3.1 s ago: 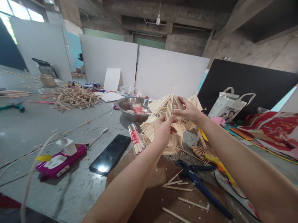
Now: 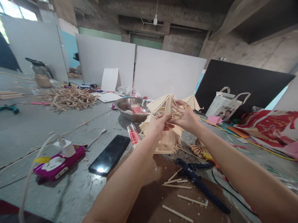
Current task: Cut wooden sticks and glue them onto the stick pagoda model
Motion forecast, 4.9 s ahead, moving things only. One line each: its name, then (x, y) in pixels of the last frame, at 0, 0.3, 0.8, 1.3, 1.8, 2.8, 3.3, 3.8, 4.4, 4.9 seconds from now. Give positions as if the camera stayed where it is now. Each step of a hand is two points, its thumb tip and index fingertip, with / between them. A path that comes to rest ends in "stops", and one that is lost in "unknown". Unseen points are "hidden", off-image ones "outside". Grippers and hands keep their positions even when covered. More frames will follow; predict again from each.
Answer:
yellow hot glue gun: (208, 157) (208, 157) (208, 157) (208, 157) (208, 157) (208, 157) (208, 157) (208, 157) (208, 157) (214, 156)
thin wooden stick: hidden hidden hidden hidden hidden hidden hidden hidden (201, 168) (195, 157)
left hand: (171, 115)/(172, 118) (172, 113)/(173, 118) (164, 109)/(171, 116) (160, 114)/(173, 123) (184, 151)/(185, 147) (183, 149)/(182, 148) (197, 181)/(193, 183) (196, 180)/(191, 181) (196, 174)/(194, 175) (192, 166)/(192, 166)
right hand: (168, 121)/(170, 104) (169, 121)/(171, 103) (170, 122)/(172, 104) (204, 146)/(204, 132) (215, 166)/(210, 160) (215, 167)/(210, 164) (197, 198)/(195, 197) (200, 179)/(198, 181) (210, 168)/(206, 167) (224, 165)/(225, 164)

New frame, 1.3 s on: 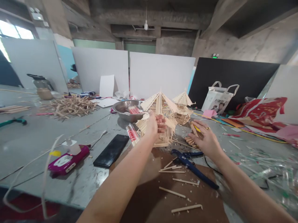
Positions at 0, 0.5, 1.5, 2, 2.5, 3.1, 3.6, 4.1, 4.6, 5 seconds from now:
yellow hot glue gun: (205, 147) (205, 147) (205, 147) (205, 147) (205, 147) (205, 147) (209, 146) (211, 143) (208, 143) (206, 146)
thin wooden stick: hidden hidden hidden hidden hidden (192, 154) (185, 145) (182, 138) stops
left hand: (151, 111)/(163, 118) (175, 141)/(176, 137) (174, 139)/(174, 139) (188, 165)/(185, 168) (187, 164)/(184, 167) (187, 159)/(186, 162) (183, 153)/(184, 154) (179, 148)/(180, 153) stops
right hand: (190, 134)/(190, 122) (204, 152)/(201, 148) (204, 152)/(201, 151) (189, 180)/(188, 180) (191, 164)/(191, 166) (199, 154)/(197, 154) (215, 152)/(217, 151) (211, 152)/(212, 149) (211, 153)/(210, 152) (205, 158)/(202, 155)

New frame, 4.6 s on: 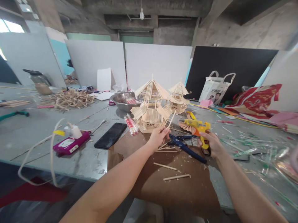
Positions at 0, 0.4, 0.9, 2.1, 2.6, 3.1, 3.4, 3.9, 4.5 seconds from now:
thin wooden stick: (172, 120) (173, 120) (155, 97) (152, 94) stops
left hand: (170, 128)/(170, 134) (171, 129)/(171, 134) (155, 105)/(155, 108) (153, 100)/(153, 102) stops
right hand: (199, 133)/(198, 133) (193, 137)/(190, 135) stops

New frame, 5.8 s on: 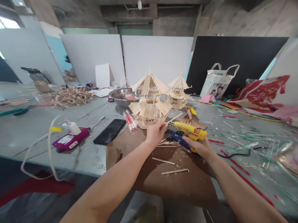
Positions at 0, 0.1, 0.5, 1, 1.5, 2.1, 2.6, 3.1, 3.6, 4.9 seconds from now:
yellow hot glue gun: (191, 131) (191, 132) (190, 132) (191, 132) (194, 130) (199, 127) (202, 127) (201, 126) (200, 113) (164, 91)
thin wooden stick: (174, 118) (174, 119) (175, 118) (175, 118) (175, 119) (175, 119) (174, 119) (174, 118) (166, 111) (154, 111)
left hand: (166, 126)/(167, 126) (166, 126)/(167, 125) (166, 126)/(168, 125) (166, 126)/(168, 125) (166, 126)/(168, 126) (166, 126)/(168, 126) (166, 126)/(168, 126) (166, 125)/(167, 125) (159, 119)/(161, 121) (152, 115)/(152, 120)
right hand: (183, 137)/(184, 136) (183, 138)/(184, 137) (182, 139)/(184, 138) (183, 138)/(183, 135) (186, 135)/(187, 134) (189, 132)/(193, 132) (191, 130)/(196, 132) (191, 129)/(195, 130) (190, 117)/(192, 118) (159, 98)/(160, 97)

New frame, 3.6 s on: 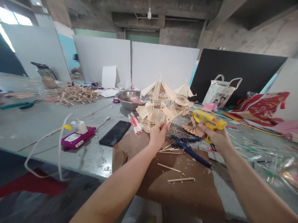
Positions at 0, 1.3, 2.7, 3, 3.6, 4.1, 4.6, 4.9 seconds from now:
yellow hot glue gun: (209, 121) (175, 98) (205, 116) (209, 130) (209, 131) (208, 131) (207, 124) (193, 98)
thin wooden stick: (175, 117) (163, 115) (160, 108) (162, 99) (160, 93) stops
left hand: (167, 124)/(169, 126) (161, 119)/(160, 124) (159, 115)/(158, 118) (162, 105)/(161, 109) (161, 100)/(160, 103) stops
right hand: (199, 125)/(201, 126) (170, 103)/(170, 103) (196, 119)/(198, 122) (202, 132)/(203, 134) (201, 133)/(202, 136) (200, 134)/(201, 136) (199, 126)/(200, 127) (186, 102)/(188, 106)

